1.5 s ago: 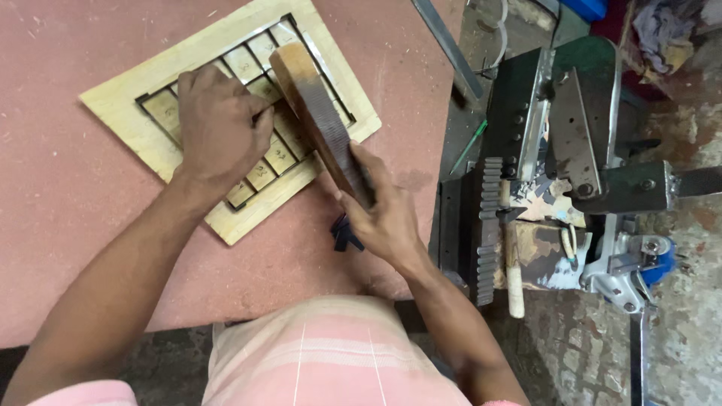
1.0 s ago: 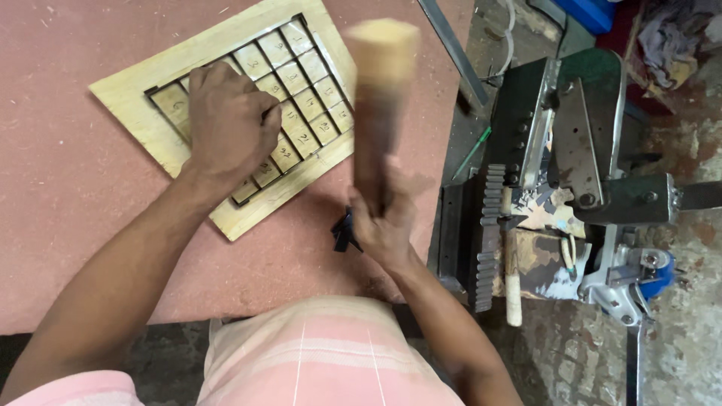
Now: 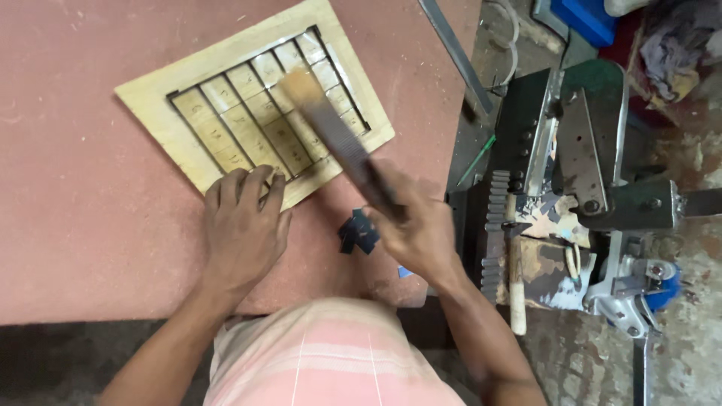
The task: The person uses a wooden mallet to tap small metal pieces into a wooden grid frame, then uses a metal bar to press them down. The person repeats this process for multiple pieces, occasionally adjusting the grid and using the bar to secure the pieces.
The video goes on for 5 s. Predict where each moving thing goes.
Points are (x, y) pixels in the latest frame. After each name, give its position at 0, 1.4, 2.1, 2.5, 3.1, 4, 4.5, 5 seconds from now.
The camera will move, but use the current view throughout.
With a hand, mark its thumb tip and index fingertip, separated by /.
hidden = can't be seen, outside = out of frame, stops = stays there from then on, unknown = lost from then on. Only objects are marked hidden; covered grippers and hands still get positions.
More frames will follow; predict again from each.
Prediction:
wooden mallet bar: (342, 143) (440, 146) (427, 139) (429, 138) (425, 134) (379, 146) (425, 148) (351, 150)
small dark metal piece: hidden (355, 236) (310, 122) (306, 128) (318, 123) (297, 132) (300, 133) hidden
left hand: (288, 212)/(281, 173) (362, 258)/(355, 232) (306, 119)/(306, 112) (305, 123)/(303, 114) (311, 118)/(320, 111) (297, 133)/(290, 116) (299, 134)/(286, 121) (299, 149)/(289, 120)
right hand: (373, 211)/(388, 164) (430, 189)/(458, 174) (417, 165)/(446, 147) (419, 164)/(446, 147) (415, 163)/(436, 162) (369, 215)/(401, 174) (381, 193)/(411, 159) (360, 211)/(374, 191)

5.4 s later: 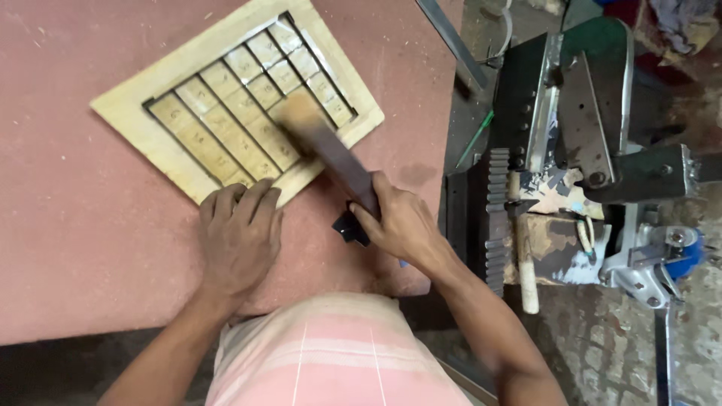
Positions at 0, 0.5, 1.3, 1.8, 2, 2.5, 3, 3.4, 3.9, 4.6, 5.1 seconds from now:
wooden mallet bar: (333, 156) (337, 153) (354, 165) (403, 166) (392, 149) (546, 288) (400, 176) (479, 168) (424, 142) (405, 118) (408, 119)
numbered wooden grid board: (246, 108) (252, 108) (248, 108) (256, 107) (257, 103) (270, 123) (263, 122) (255, 117) (249, 121) stops
small dark metal piece: hidden hidden hidden hidden hidden hidden hidden hidden (349, 227) (255, 183) (229, 95)
left hand: (281, 211)/(277, 185) (285, 208)/(281, 188) (287, 212)/(284, 193) (287, 216)/(283, 197) (288, 217)/(286, 199) (298, 225)/(298, 210) (293, 227)/(288, 214) (300, 228)/(298, 214) (355, 246)/(352, 234) (250, 189)/(250, 172) (225, 91)/(220, 83)
right hand: (356, 207)/(373, 184) (361, 208)/(375, 183) (369, 225)/(386, 195) (380, 216)/(388, 196) (393, 213)/(401, 196) (563, 280)/(585, 269) (363, 171)/(377, 157) (466, 152)/(477, 145) (411, 152)/(437, 130) (392, 117)/(414, 108) (394, 118)/(415, 111)

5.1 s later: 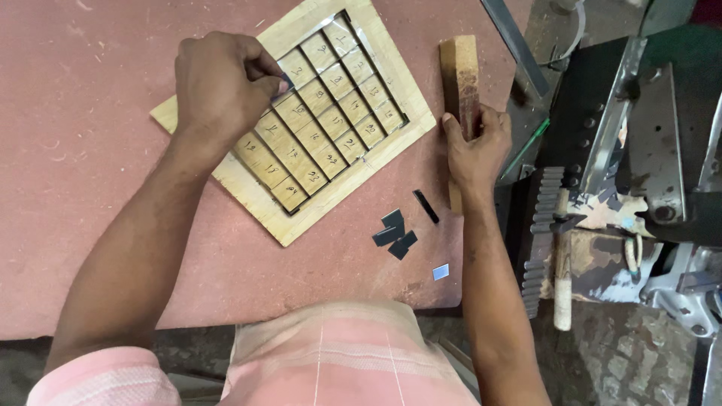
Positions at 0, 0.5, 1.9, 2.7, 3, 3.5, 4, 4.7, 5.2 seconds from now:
wooden mallet bar: (463, 121) (460, 121) (442, 192) (346, 143) (354, 145) (341, 149) (518, 198) (484, 218) (467, 222)
small dark metal piece: (284, 86) (282, 93) (272, 96) (279, 97) hidden hidden hidden hidden hidden
small dark metal piece: hidden hidden hidden hidden hidden hidden (406, 230) (341, 183) (312, 104)
left hand: (281, 81)/(276, 72) (272, 86)/(275, 76) (272, 98)/(262, 71) (270, 104)/(267, 72) (266, 114)/(247, 72) (326, 238)/(328, 218) (408, 245)/(405, 228) (350, 200)/(338, 185) (312, 99)/(303, 92)
right hand: (447, 119)/(471, 112) (447, 116)/(470, 109) (399, 234)/(411, 205) (348, 192)/(378, 142) (349, 195)/(382, 151) (364, 198)/(371, 151) (475, 226)/(479, 223) (446, 249)/(456, 246) (437, 252)/(448, 244)

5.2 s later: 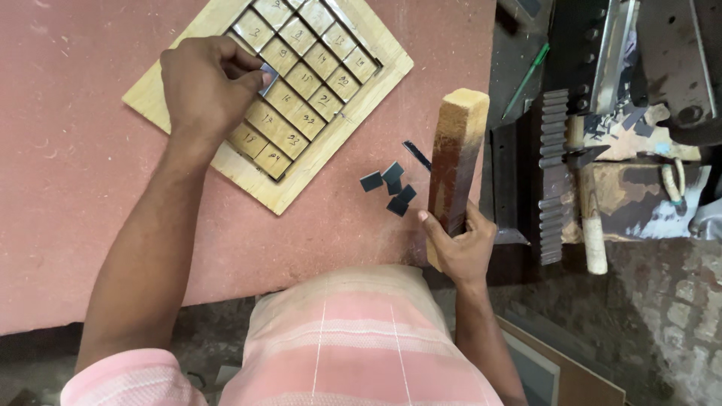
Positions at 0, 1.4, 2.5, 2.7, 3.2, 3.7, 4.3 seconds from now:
wooden mallet bar: (453, 178) (358, 125) (321, 107) (347, 102) (327, 113) (344, 117) (350, 124)
numbered wooden grid board: (273, 83) (273, 83) (273, 83) (273, 83) (273, 83) (307, 67) (315, 68)
small dark metal piece: (267, 79) (253, 82) (254, 92) (257, 94) hidden hidden hidden
left hand: (266, 74)/(256, 68) (255, 87)/(234, 77) (252, 95)/(229, 83) (251, 97)/(231, 85) (253, 110)/(228, 82) (305, 195)/(296, 171) (314, 191)/(301, 165)
right hand: (425, 213)/(437, 204) (363, 195)/(392, 144) (346, 182)/(353, 120) (339, 160)/(375, 108) (360, 190)/(374, 133) (350, 171)/(347, 128) (367, 165)/(375, 120)

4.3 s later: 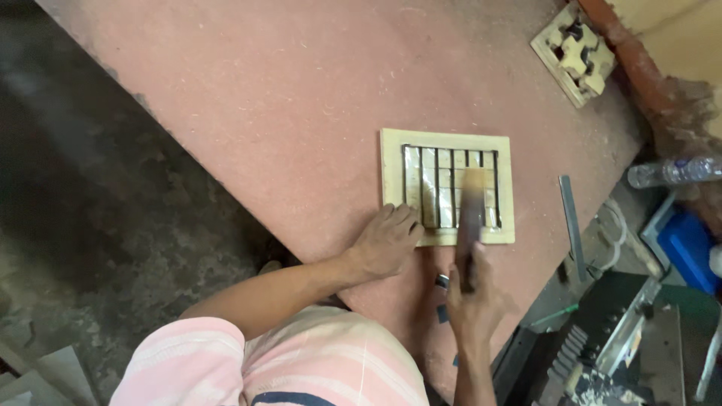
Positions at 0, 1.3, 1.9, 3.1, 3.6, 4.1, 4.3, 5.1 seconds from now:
wooden mallet bar: (470, 230) (553, 295) (558, 282) (560, 296) (529, 254) (482, 259) (458, 248) (449, 219)
numbered wooden grid board: (448, 188) (419, 161) stops
small dark metal piece: hidden (423, 257) (421, 272) (426, 183) (444, 185) (423, 180) (425, 184) (423, 186)
left hand: (402, 249)/(412, 227) (425, 278)/(429, 263) (423, 279)/(426, 268) (435, 182)/(435, 174) (449, 181)/(450, 179) (424, 184)/(427, 181) (426, 187)/(429, 183) (427, 184)/(428, 170)
right hand: (459, 259)/(488, 239) (556, 279)/(564, 282) (552, 263)/(566, 265) (554, 276)/(564, 281) (479, 267)/(489, 267) (449, 277)/(460, 269) (431, 275)/(440, 274) (433, 265)/(448, 263)

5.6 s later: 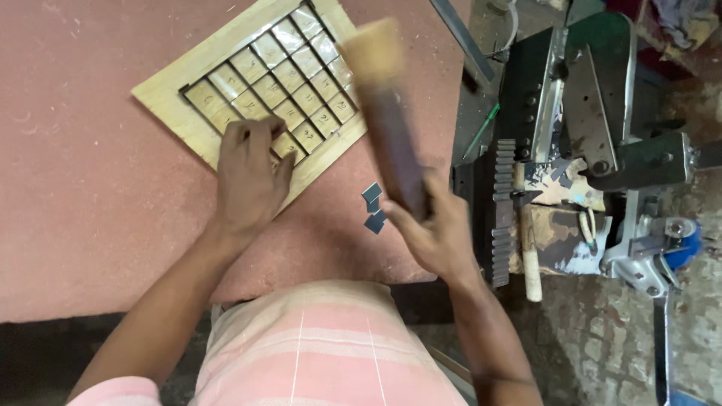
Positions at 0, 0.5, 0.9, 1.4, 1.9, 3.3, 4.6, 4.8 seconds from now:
wooden mallet bar: (390, 124) (389, 153) (399, 174) (363, 154) (331, 161) (455, 213) (351, 134) (306, 132)
small dark metal piece: (373, 224) hidden hidden hidden hidden (232, 88) (231, 96) (231, 101)
left hand: (287, 153)/(274, 124) (295, 202)/(284, 170) (293, 201)/(281, 171) (296, 202)/(283, 171) (299, 204)/(286, 171) (230, 86)/(227, 74) (234, 100)/(226, 88) (235, 102)/(225, 86)
right hand: (388, 207)/(406, 181) (372, 213)/(393, 185) (377, 212)/(397, 188) (374, 216)/(389, 202) (357, 215)/(374, 196) (416, 208)/(433, 201) (348, 201)/(378, 152) (321, 191)/(340, 141)

